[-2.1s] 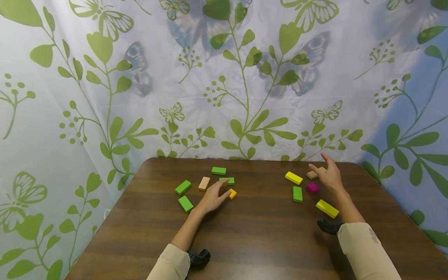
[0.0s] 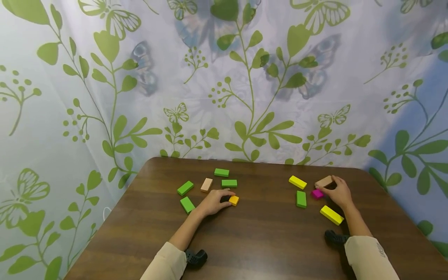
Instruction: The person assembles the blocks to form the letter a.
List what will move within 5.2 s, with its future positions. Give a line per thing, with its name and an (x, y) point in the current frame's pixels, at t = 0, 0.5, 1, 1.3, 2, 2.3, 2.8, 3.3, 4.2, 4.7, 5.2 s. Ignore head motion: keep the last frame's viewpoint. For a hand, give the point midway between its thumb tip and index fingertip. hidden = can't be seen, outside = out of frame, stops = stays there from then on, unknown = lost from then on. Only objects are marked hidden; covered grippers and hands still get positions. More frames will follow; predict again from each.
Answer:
small orange block: (234, 200) (233, 192) (248, 217) (249, 223) (250, 224) (251, 222) (253, 217) (255, 215) (257, 210) stops
long plain wooden block: (324, 182) (316, 173) (274, 179) (258, 194) (256, 203) (256, 203) (255, 201) (256, 198) stops
left hand: (237, 200) (237, 194) (251, 218) (253, 224) (252, 224) (253, 223) (256, 218) (257, 215) (258, 209) stops
right hand: (330, 181) (322, 172) (279, 180) (262, 195) (261, 202) (261, 202) (260, 201) (260, 199) stops

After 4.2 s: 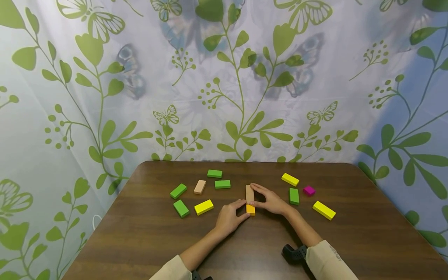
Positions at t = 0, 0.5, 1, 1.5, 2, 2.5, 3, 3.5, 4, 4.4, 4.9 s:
green block: (223, 184) (223, 184) (223, 184) (223, 184) (223, 184) (223, 184) (223, 184) (224, 184) (227, 190) (232, 197) (233, 203)
left hand: (252, 208) (251, 207) (252, 207) (251, 208) (251, 208) (251, 207) (230, 185) (224, 184) (228, 190) (233, 198) (234, 207)

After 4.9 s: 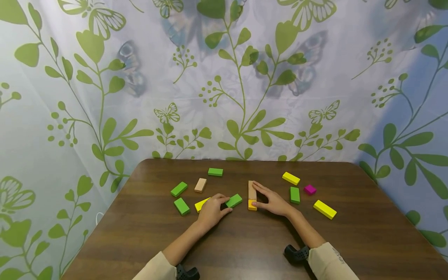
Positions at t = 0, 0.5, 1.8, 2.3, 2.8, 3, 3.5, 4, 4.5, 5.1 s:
green block: (234, 201) (234, 207) (239, 222) (242, 225) (249, 219) (249, 218) (251, 219) stops
left hand: (235, 205) (238, 209) (243, 223) (245, 225) (252, 219) stops

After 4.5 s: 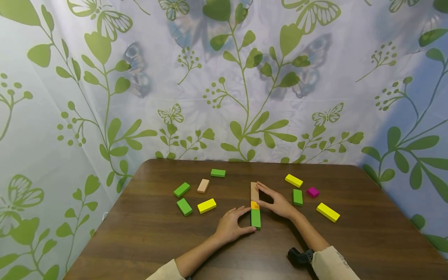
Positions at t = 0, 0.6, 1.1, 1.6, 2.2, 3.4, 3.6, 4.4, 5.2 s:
yellow block: (206, 205) (206, 205) (206, 205) (206, 205) (206, 205) (208, 205) (208, 205) (229, 190) (239, 187)

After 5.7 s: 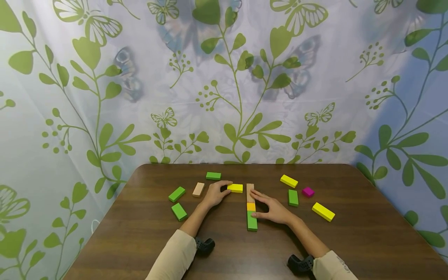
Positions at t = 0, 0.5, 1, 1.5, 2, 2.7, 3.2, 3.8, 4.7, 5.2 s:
green block: (214, 176) (214, 176) (214, 176) (214, 176) (214, 176) (214, 176) (214, 176) (213, 176) (221, 183) (222, 186)
left hand: (235, 187) (237, 183) (238, 184) (238, 184) (238, 184) (236, 181) (219, 172) (215, 175) (222, 183) (223, 185)

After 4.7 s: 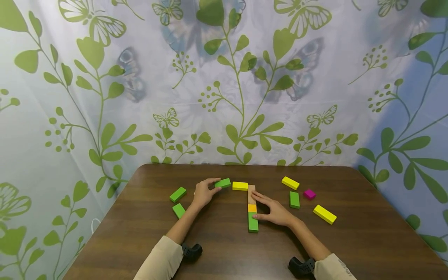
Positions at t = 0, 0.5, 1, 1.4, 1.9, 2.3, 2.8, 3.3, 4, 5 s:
short plain wooden block: (198, 190) (198, 190) (198, 190) (198, 190) (198, 190) (198, 189) (198, 188) (199, 190) (223, 196) (236, 208)
left hand: (223, 184) (224, 186) (225, 186) (225, 186) (225, 185) (216, 184) (204, 188) (202, 189) (226, 195) (235, 207)

